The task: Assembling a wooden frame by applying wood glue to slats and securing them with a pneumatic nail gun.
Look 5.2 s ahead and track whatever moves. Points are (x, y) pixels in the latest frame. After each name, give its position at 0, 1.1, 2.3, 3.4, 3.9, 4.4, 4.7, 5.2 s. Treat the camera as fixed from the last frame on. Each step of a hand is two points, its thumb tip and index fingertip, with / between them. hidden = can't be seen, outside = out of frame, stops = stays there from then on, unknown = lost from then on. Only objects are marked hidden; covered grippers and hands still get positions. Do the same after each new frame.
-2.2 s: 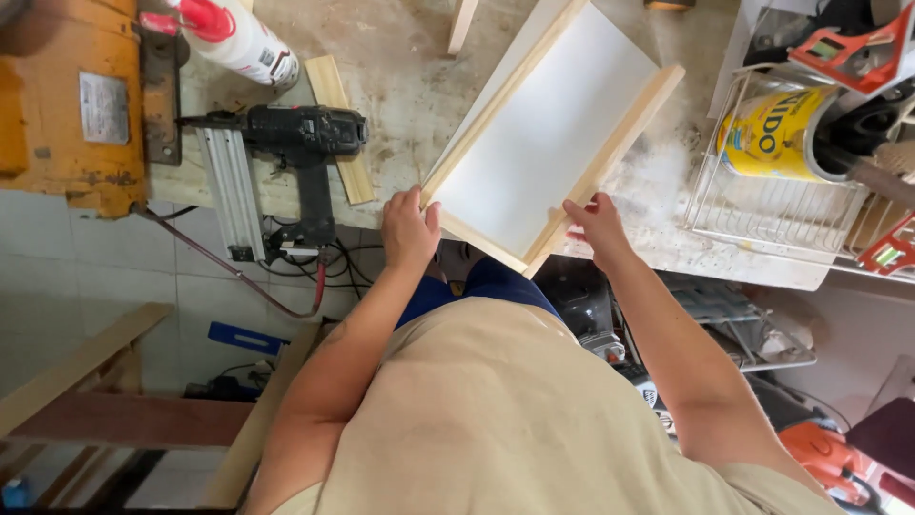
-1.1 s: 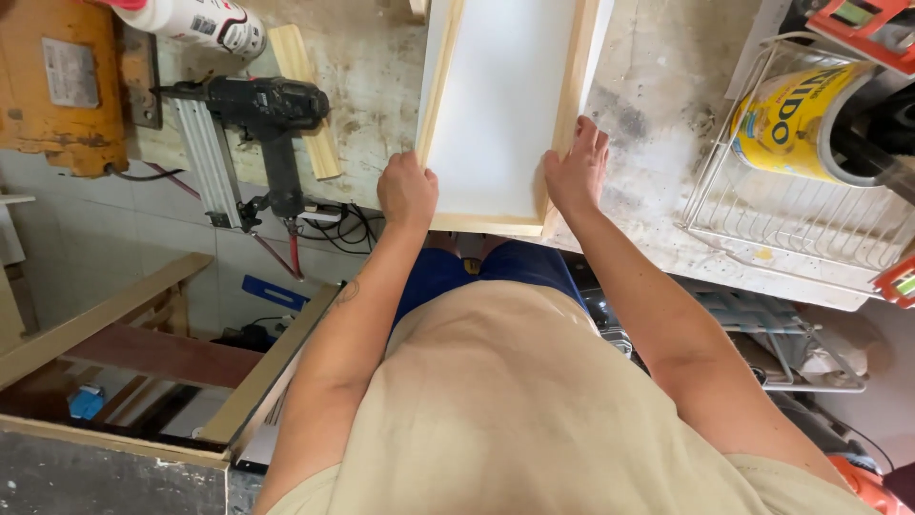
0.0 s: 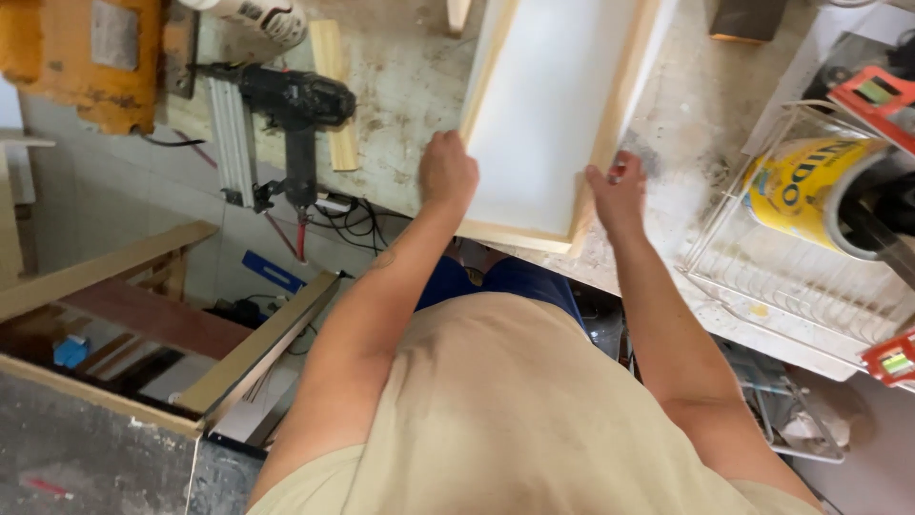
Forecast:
wooden frame with white panel: (550, 114) (572, 98) (551, 153) (549, 157) (546, 159) (553, 160) (557, 156) (565, 149)
black pneumatic nail gun: (286, 117) (347, 108) (354, 116) stops
left hand: (459, 156)/(456, 145) (376, 147)/(327, 108) (475, 159)/(467, 126) (481, 151)/(471, 122) (481, 153)/(472, 123) (485, 161)/(476, 135) (486, 161)/(476, 140) (487, 160)/(479, 142)
right hand: (590, 164)/(617, 154) (510, 235)/(518, 198) (507, 214)/(515, 204) (474, 207)/(496, 197) (465, 200)/(493, 198) (475, 201)/(498, 193) (474, 200)/(499, 190) (466, 200)/(499, 192)

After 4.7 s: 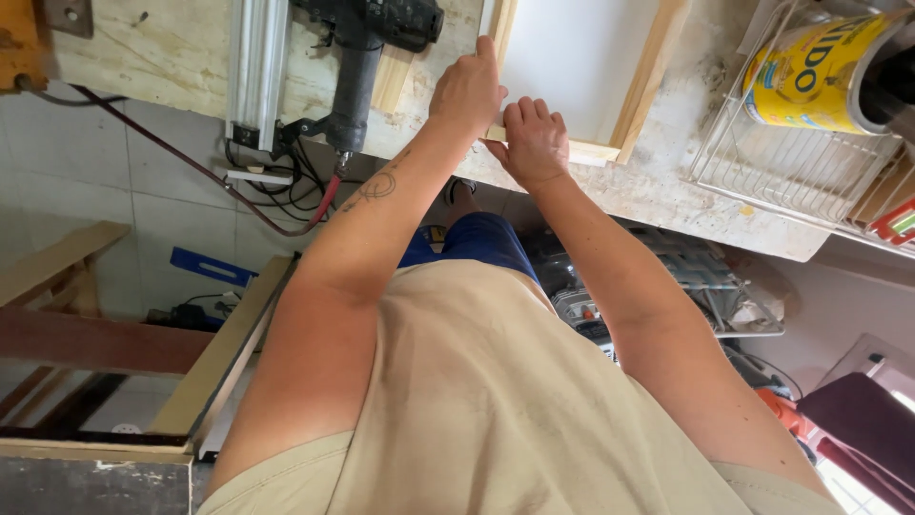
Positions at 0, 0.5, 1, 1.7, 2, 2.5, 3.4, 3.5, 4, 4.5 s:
wooden frame with white panel: (580, 72) (592, 61) (589, 55) (588, 36) (577, 3) (577, 17) (571, 19) (568, 20) (561, 33) (564, 26)
left hand: (501, 87)/(488, 62) (501, 85)/(491, 65) (504, 83)/(485, 67) (505, 99)/(481, 106) (507, 95)/(485, 96) (495, 88)/(499, 80) (498, 95)/(498, 83) (498, 89)/(499, 82) (513, 88)/(496, 83) (499, 90)/(499, 91)
right hand: (485, 136)/(514, 120) (480, 135)/(513, 123) (476, 139)/(513, 73) (479, 138)/(506, 114) (483, 139)/(512, 67) (497, 128)/(508, 61) (513, 112)/(516, 51) (520, 100)/(517, 49) (520, 97)/(521, 43) (517, 110)/(530, 40)

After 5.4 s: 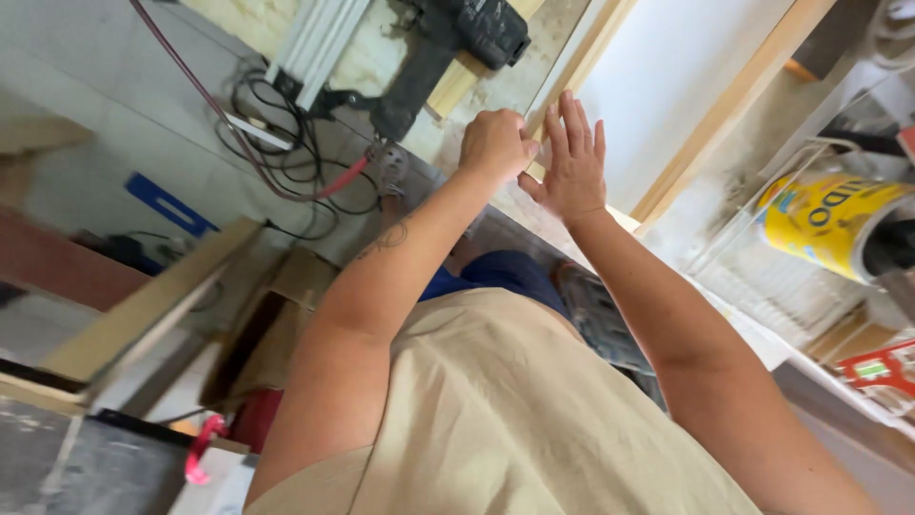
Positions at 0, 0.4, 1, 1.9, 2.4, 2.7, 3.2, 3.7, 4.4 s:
wooden frame with white panel: (686, 93) (662, 115) (644, 126) (643, 130) (651, 124) (654, 123) (693, 86) (686, 55) (691, 64)
black pneumatic nail gun: (426, 40) (426, 40) (309, 81) (408, 140) (412, 139) (407, 144) (350, 71) outside outside
left hand: (537, 145)/(521, 151) (458, 88)/(409, 19) (352, 153)/(338, 123) (411, 156)/(430, 162) (411, 161)/(418, 169) (405, 168)/(419, 176) (359, 104)/(352, 130) (413, 9)/(399, 18) outside
right hand: (514, 174)/(549, 107) (517, 175)/(549, 104) (550, 151)/(553, 107) (548, 153)/(555, 111) (550, 152)/(556, 111) (551, 152)/(557, 111) (547, 156)/(556, 112) stops

